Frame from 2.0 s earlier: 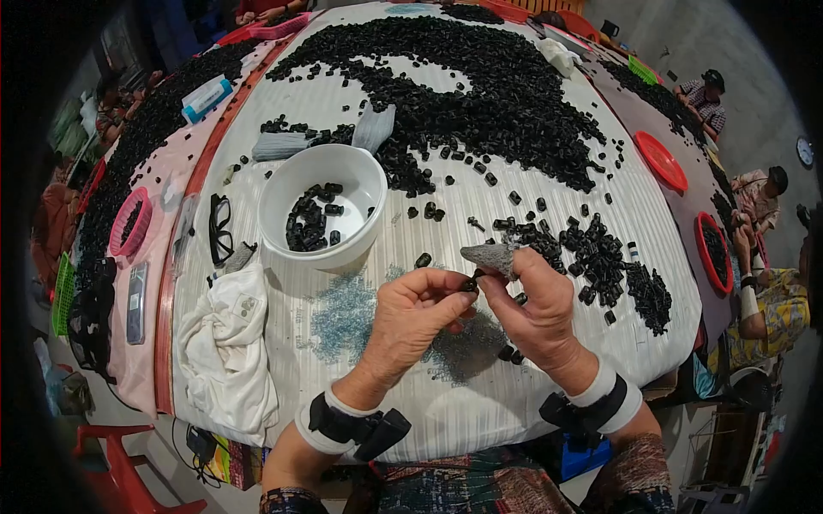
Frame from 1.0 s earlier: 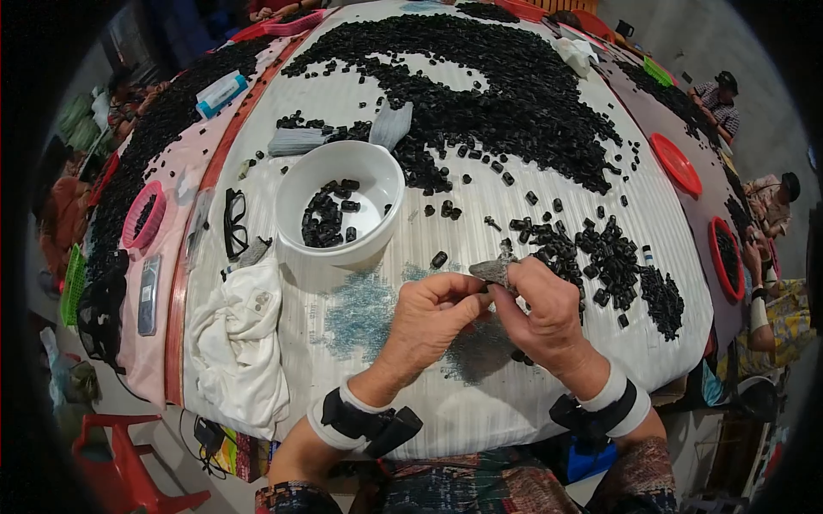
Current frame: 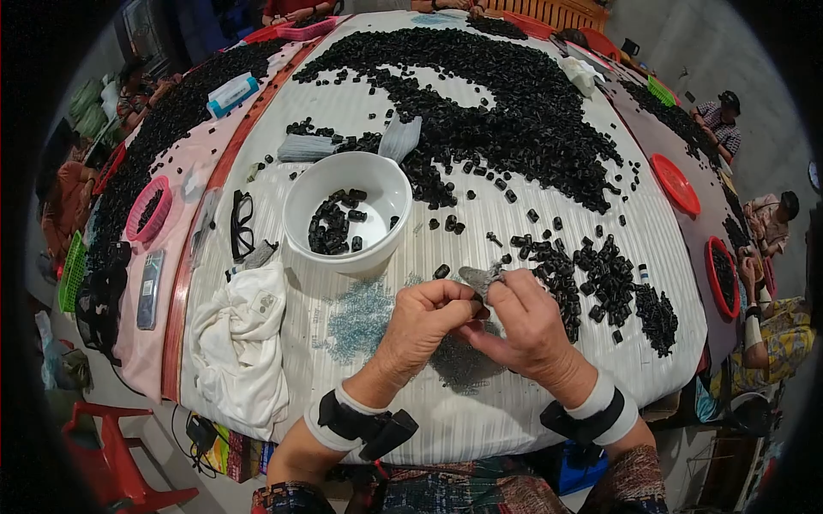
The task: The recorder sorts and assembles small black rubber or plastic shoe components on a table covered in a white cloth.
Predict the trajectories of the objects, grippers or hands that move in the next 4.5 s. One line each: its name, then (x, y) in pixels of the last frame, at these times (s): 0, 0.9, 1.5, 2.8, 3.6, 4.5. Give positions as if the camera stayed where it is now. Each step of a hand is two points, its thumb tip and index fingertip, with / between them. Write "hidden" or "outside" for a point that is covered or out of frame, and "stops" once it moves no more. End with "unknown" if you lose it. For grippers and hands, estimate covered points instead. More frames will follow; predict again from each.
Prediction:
small black plastic component: (481, 308) (487, 307) (486, 315) (498, 313) hidden hidden
left hand: (471, 301)/(476, 299) (476, 301)/(480, 304) (478, 309)/(481, 309) (493, 312)/(496, 316) (384, 233)/(370, 217) (405, 242)/(407, 226)
right hand: (474, 322)/(490, 298) (490, 318)/(503, 300) (490, 322)/(503, 314) (491, 324)/(506, 309) (506, 320)/(516, 318) (557, 287)/(564, 274)

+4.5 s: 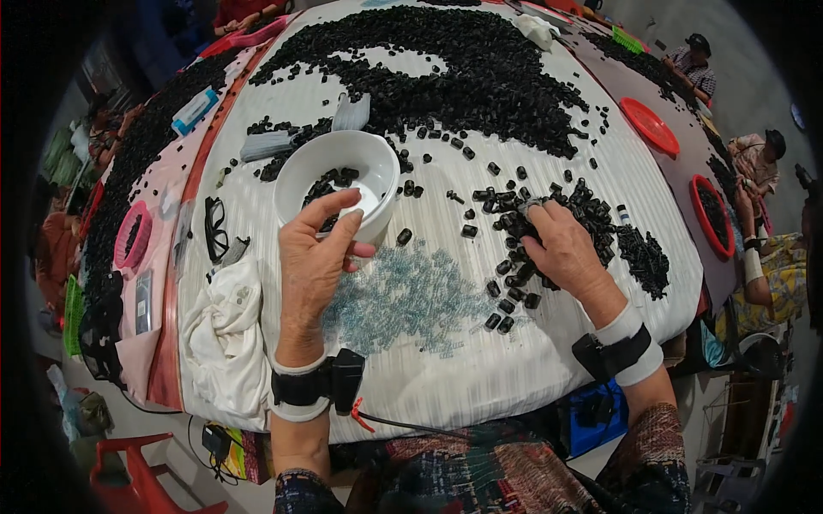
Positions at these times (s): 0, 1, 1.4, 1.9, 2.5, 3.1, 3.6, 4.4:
small black plastic stem: hidden hidden hidden hidden hidden (452, 231) (452, 231) (457, 250)
left hand: (356, 213)/(359, 199) (430, 216)/(435, 216) (435, 241)/(440, 242) (425, 239)/(430, 239) (437, 247)/(439, 247) (425, 239)/(428, 237) unknown
right hand: (530, 239)/(534, 223) (534, 270)/(529, 253) (531, 284)/(529, 272) (516, 255)/(509, 242) (511, 252)/(498, 239) (468, 239)/(453, 221) (473, 237)/(458, 212) (473, 254)/(466, 229)

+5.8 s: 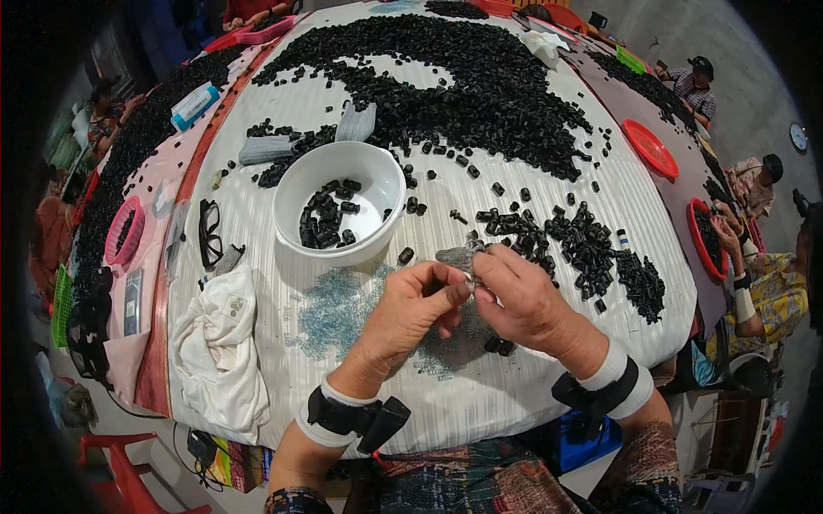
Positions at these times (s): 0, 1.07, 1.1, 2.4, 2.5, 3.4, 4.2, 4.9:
small black plastic stem: (468, 284) (452, 277) (453, 276) (465, 283) (464, 282) (467, 284) (470, 280) (462, 270)
left hand: (463, 289)/(462, 284) (449, 272)/(451, 295) (449, 273)/(450, 297) (465, 294)/(462, 284) (464, 294)/(463, 283) (465, 295)/(466, 287) (467, 289)/(466, 280) (461, 280)/(457, 270)
right hand: (487, 289)/(472, 261) (474, 280)/(472, 258) (475, 281)/(473, 258) (491, 283)/(492, 264) (493, 284)/(491, 266) (491, 287)/(482, 272) (495, 285)/(488, 270) (509, 285)/(505, 282)

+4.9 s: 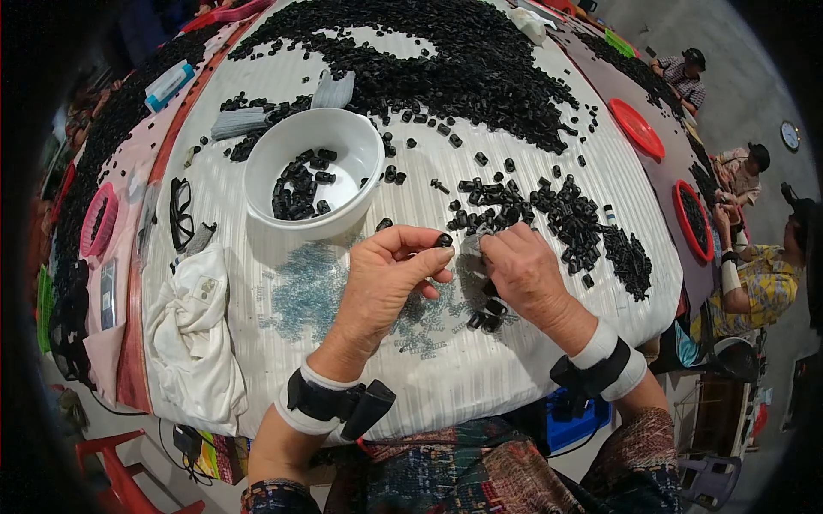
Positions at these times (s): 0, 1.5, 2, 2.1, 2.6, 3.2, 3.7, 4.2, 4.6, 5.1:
small black plastic stem: (444, 240) (451, 253) (449, 248) (447, 248) (443, 242) (445, 254) (457, 251) (455, 264) stops
black plastic cylindrical cap: hidden hidden hidden hidden (446, 260) (447, 269) (456, 260) (456, 271) stops
left hand: (443, 250)/(438, 240) (453, 262)/(451, 255) (449, 260)/(450, 253) (449, 259)/(448, 254) (438, 252)/(445, 251) (441, 257)/(444, 263) (443, 254)/(449, 257) (448, 264)/(450, 267) (453, 268)/(454, 272) (449, 262)/(451, 267)
right hand: (493, 257)/(488, 253) (470, 251)/(476, 242) (471, 250)/(472, 243) (465, 247)/(469, 239) (448, 270)/(466, 239) (448, 281)/(460, 258) (460, 269)/(473, 248) (459, 276)/(471, 260) stops

